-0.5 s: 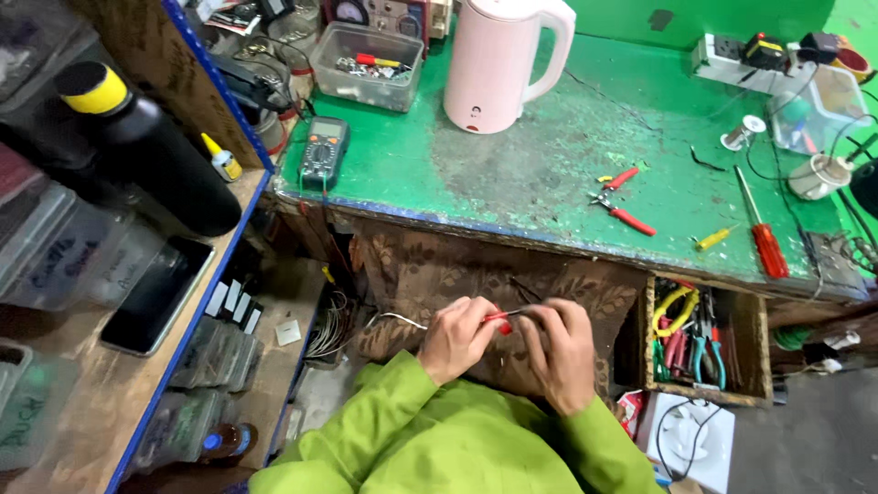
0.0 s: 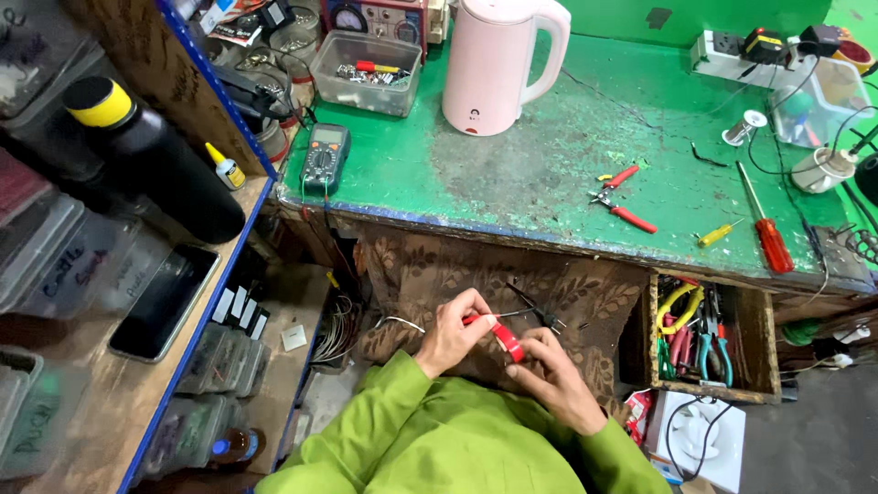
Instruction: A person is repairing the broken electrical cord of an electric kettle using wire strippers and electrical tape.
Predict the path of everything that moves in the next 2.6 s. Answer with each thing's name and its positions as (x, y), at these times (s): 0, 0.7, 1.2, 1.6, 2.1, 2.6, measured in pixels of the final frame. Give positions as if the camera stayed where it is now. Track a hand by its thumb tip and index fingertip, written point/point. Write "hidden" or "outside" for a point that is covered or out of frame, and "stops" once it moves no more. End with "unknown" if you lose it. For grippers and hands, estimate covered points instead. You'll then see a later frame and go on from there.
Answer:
red electrical tape roll: (512, 346) (500, 315) (502, 332) (505, 344) (511, 296) (505, 357)
kettle power cord: (475, 318) (482, 326) (481, 318) (470, 308) (488, 337) (493, 329)
left hand: (492, 318)/(484, 321) (509, 335)/(512, 329) (494, 316)/(491, 312) (484, 301)/(480, 308) (506, 341)/(497, 326) (504, 330)/(498, 330)
right hand: (510, 370)/(507, 357) (505, 301)/(514, 321) (507, 339)/(507, 330) (504, 367)/(499, 351) (513, 297)/(517, 306) (534, 351)/(534, 346)

